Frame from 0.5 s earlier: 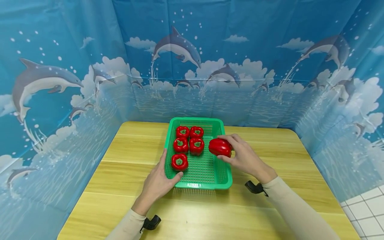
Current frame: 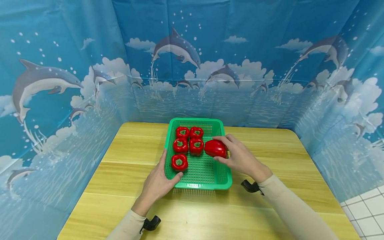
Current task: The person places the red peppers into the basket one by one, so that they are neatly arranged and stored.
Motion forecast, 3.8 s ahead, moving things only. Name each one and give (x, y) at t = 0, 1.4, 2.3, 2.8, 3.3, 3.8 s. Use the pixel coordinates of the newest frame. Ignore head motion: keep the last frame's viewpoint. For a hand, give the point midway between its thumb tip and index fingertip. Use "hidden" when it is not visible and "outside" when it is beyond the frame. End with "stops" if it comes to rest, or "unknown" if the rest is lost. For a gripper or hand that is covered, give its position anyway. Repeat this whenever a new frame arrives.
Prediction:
red bell pepper: (215, 149) (199, 154) (196, 159) stops
right hand: (219, 149) (203, 155) (200, 159) (200, 159) (203, 158) (205, 157)

